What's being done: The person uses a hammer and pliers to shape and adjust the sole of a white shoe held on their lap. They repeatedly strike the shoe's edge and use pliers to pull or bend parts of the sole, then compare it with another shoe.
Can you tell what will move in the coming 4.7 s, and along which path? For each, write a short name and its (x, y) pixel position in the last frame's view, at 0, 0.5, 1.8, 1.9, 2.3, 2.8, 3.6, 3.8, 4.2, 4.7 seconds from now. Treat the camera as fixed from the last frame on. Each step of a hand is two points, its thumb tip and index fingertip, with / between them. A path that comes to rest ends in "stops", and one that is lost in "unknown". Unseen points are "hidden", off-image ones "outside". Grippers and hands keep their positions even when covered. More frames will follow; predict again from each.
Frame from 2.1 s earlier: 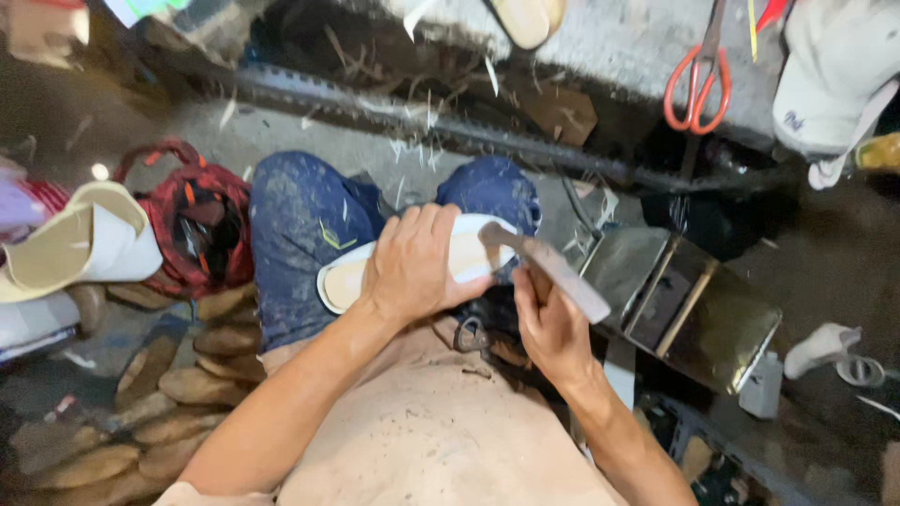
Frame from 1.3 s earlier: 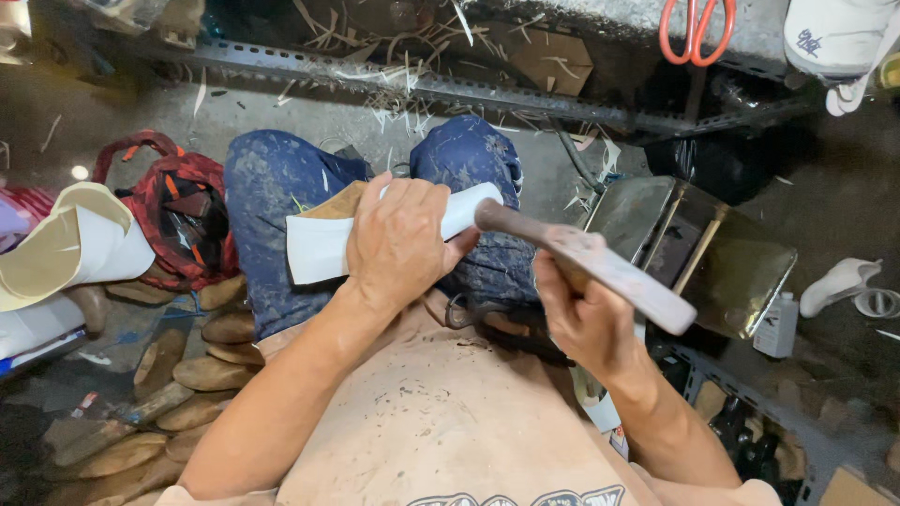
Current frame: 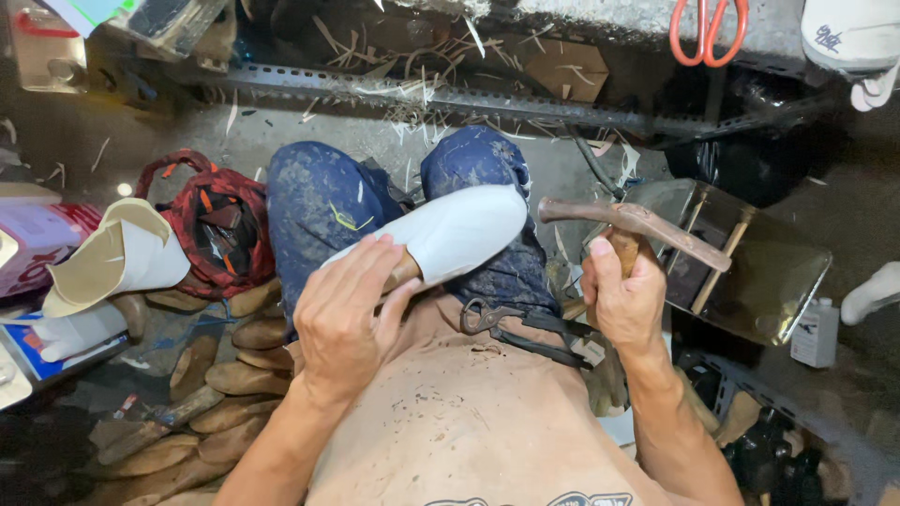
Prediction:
white shoe on a wooden last: (419, 250) (419, 228) (421, 228) (414, 228) (417, 229) (373, 226) (405, 251) (415, 237) (421, 229) (435, 235)
cobbler's hammer with wooden handle: (627, 239) (529, 205) (549, 201) (515, 202) outside (607, 11) stops
black-handled pincer pliers: (513, 329) (513, 329) (513, 329) (513, 329) (513, 329) (513, 329) (513, 329) (516, 326) (521, 321) (494, 287)
left hand: (421, 278)/(404, 250) (422, 253)/(401, 227) (422, 249)/(400, 222) (421, 247)/(399, 223) (436, 290)/(431, 267) (321, 207)/(379, 175) (356, 223)/(420, 211) (387, 293)/(467, 289) (441, 206)/(408, 147) (424, 217)/(439, 178)
right hand: (596, 239)/(584, 271) (495, 203)/(494, 180) (518, 199)/(524, 193) (489, 203)/(502, 199) outside (529, 210)/(528, 174) (488, 303)/(484, 266) (518, 334)/(534, 325) (536, 323)/(535, 320) (495, 318)/(476, 307)

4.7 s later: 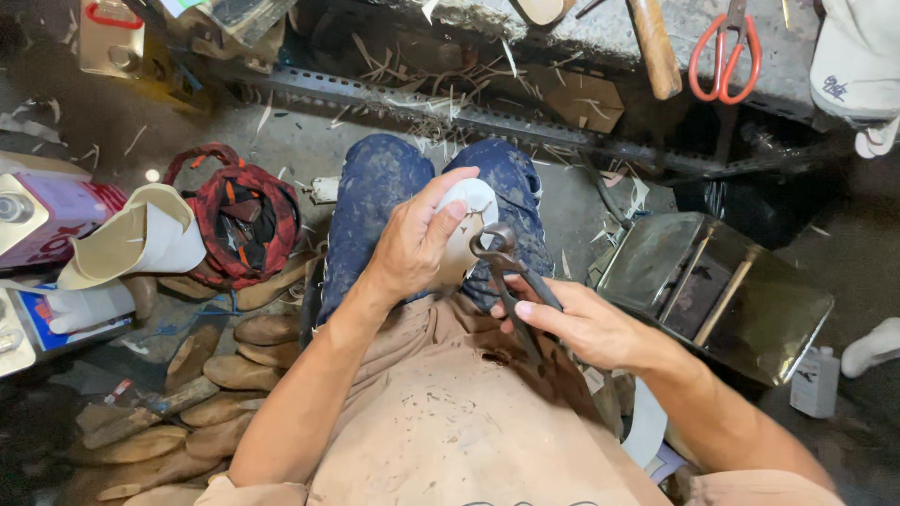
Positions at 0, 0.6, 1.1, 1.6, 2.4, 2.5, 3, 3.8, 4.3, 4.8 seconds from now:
white shoe on a wooden last: (461, 229) (478, 232) (451, 220) (473, 232) (462, 225) (456, 224) (460, 239) (456, 233) (439, 212) (457, 218)
black-handled pincer pliers: (515, 281) (548, 263) (594, 185) (540, 268) (650, 281) (604, 279) (521, 297) (524, 313) (521, 333) (533, 332)
left hand: (456, 207)/(473, 173) (484, 222)/(500, 188) (454, 223)/(462, 170) (466, 239)/(491, 195) (472, 239)/(477, 170) (467, 215)/(477, 183) (460, 209)/(457, 206) (460, 249)/(467, 192) (451, 245)/(445, 185) (468, 263)/(461, 202)
right hand: (514, 311)/(493, 302) (560, 281)/(578, 311) (586, 209)/(569, 205) (549, 296)/(536, 281) (642, 309)/(613, 311) (610, 298)/(578, 298) (505, 322)/(516, 341) (536, 335)/(552, 349) (524, 370)/(466, 334) (539, 361)/(467, 341)

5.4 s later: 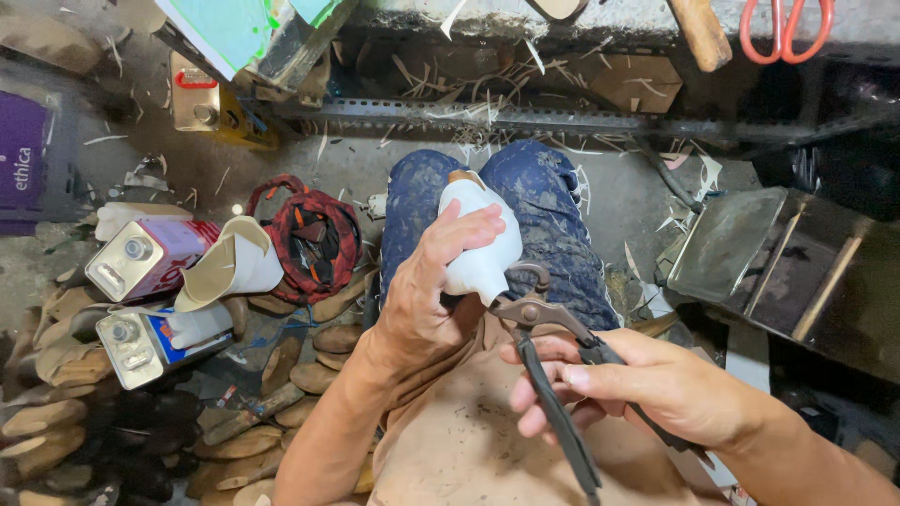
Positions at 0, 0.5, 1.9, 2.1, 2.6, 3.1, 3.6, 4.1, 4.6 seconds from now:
white shoe on a wooden last: (478, 239) (475, 235) (469, 217) (463, 209) (459, 225) (433, 206) (436, 198) (440, 202) (449, 224)
black-handled pincer pliers: (560, 349) (554, 344) (536, 304) (526, 293) (531, 311) (496, 312) (481, 264) (497, 266) (514, 308)
left hand: (487, 282)/(487, 238) (481, 278)/(481, 229) (482, 254)/(476, 199) (476, 245)/(467, 191) (470, 326)/(479, 220) (407, 234)/(421, 188) (399, 228)/(418, 185) (408, 231)/(430, 188) (449, 264)/(462, 219)
right hand: (566, 381)/(515, 374) (567, 378)/(495, 343) (531, 336)/(527, 340) (521, 321)/(513, 303) (522, 332)/(522, 322) (502, 340)/(487, 303) (482, 288)/(456, 267) (535, 279)/(513, 253) (532, 320)/(528, 296)

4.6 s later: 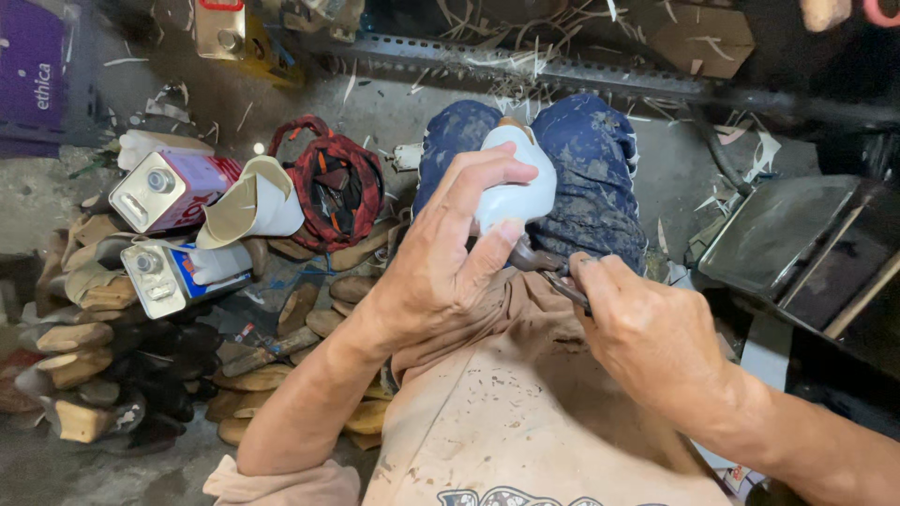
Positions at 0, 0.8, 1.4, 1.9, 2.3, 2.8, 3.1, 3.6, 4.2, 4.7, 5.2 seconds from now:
white shoe on a wooden last: (515, 180) (505, 173) (497, 169) (486, 172) (548, 219) (550, 206) (559, 213) (553, 211) (538, 207) (537, 208) (542, 202)
cobbler's hammer with wooden handle: (824, 13) (824, 13) (824, 13) (824, 13) outside outside outside (510, 86) (511, 182) (535, 188) (559, 184)
black-handled pincer pliers: (554, 277) (529, 266) (511, 259) (537, 287) (605, 321) stops
left hand: (511, 225)/(529, 175) (480, 215)/(498, 170) (460, 202)/(476, 160) (460, 211)/(443, 149) (509, 183)/(490, 149) (515, 178)/(494, 131) (527, 195)/(500, 133) (513, 193)/(485, 129) (513, 182)/(478, 126) (515, 183)/(480, 126) (528, 198)/(474, 120)
right hand: (578, 293)/(577, 267) (545, 286)/(548, 258) (521, 283)/(511, 245) (538, 314)/(560, 310) outside (742, 38)/(756, 42) (555, 153)/(602, 144) (592, 167)/(635, 177) (551, 213)/(552, 200) (553, 206)/(573, 202) (571, 204)/(572, 194)

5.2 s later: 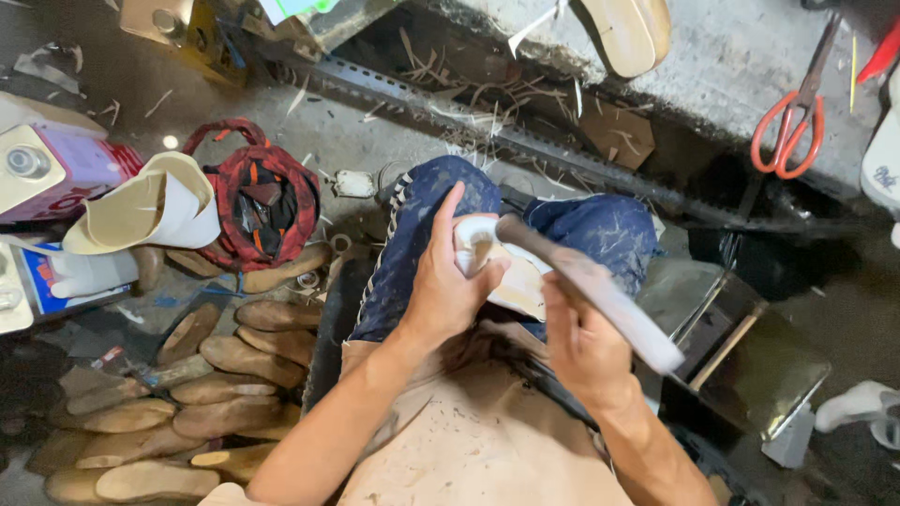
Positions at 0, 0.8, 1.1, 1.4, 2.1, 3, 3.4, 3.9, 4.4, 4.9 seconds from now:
white shoe on a wooden last: (503, 267) (499, 283) (525, 285) (503, 258) (499, 256) (497, 265) (477, 260) (468, 259) stops
cobbler's hammer with wooden handle: (579, 292) (662, 306) (730, 320) (726, 322) (782, 255) (787, 162) (789, 124) stops
left hand: (503, 269)/(459, 185) (519, 295)/(499, 236) (640, 377)/(624, 329) (528, 304)/(519, 242) (538, 284)/(523, 241) (505, 348)/(506, 344) (438, 260)/(456, 219) (421, 220)/(486, 217) (424, 214)/(487, 215) (426, 214)/(490, 213)
right hand: (548, 285)/(548, 275) (618, 279)/(610, 278) (662, 307)/(664, 299) (654, 316)/(652, 305) (679, 259)/(658, 288) unknown

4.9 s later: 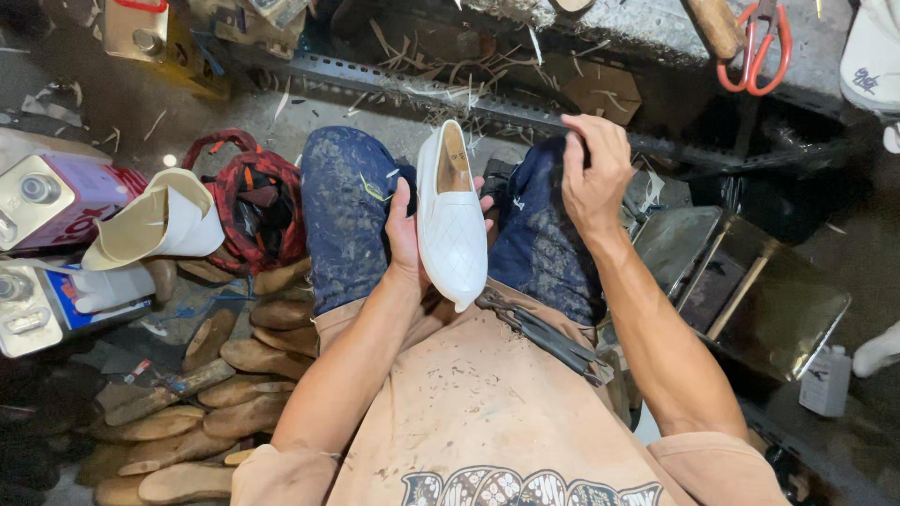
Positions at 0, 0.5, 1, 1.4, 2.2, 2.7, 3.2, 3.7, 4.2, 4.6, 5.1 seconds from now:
white shoe on a wooden last: (451, 218) (462, 234) (472, 222) (480, 209) (494, 213) (508, 249) (495, 210) (526, 219) (515, 177) (506, 193) (503, 203)
black-handled pincer pliers: (540, 332) (529, 341) (598, 274) (555, 238) (567, 237) (585, 294) (574, 282) (644, 316) (597, 245) (571, 275) (558, 287)
left hand: (401, 180)/(465, 175) (428, 198)/(481, 190) (476, 189)/(448, 165) (479, 152)/(475, 153) (489, 189)/(490, 190) (509, 279)/(519, 199) (499, 249)/(515, 176) (541, 257)/(587, 233) (533, 207)/(546, 162) (518, 228)/(495, 137) (498, 234)/(524, 202)
right hand: (564, 140)/(553, 131) (540, 339)/(549, 333) (574, 292)/(559, 277) (555, 266)/(549, 283) (585, 262)/(565, 284) (592, 316)/(570, 339) (586, 317)/(577, 282) (646, 364)/(613, 332) (601, 271)/(603, 237) (583, 317)/(541, 308) (564, 331)/(529, 301)

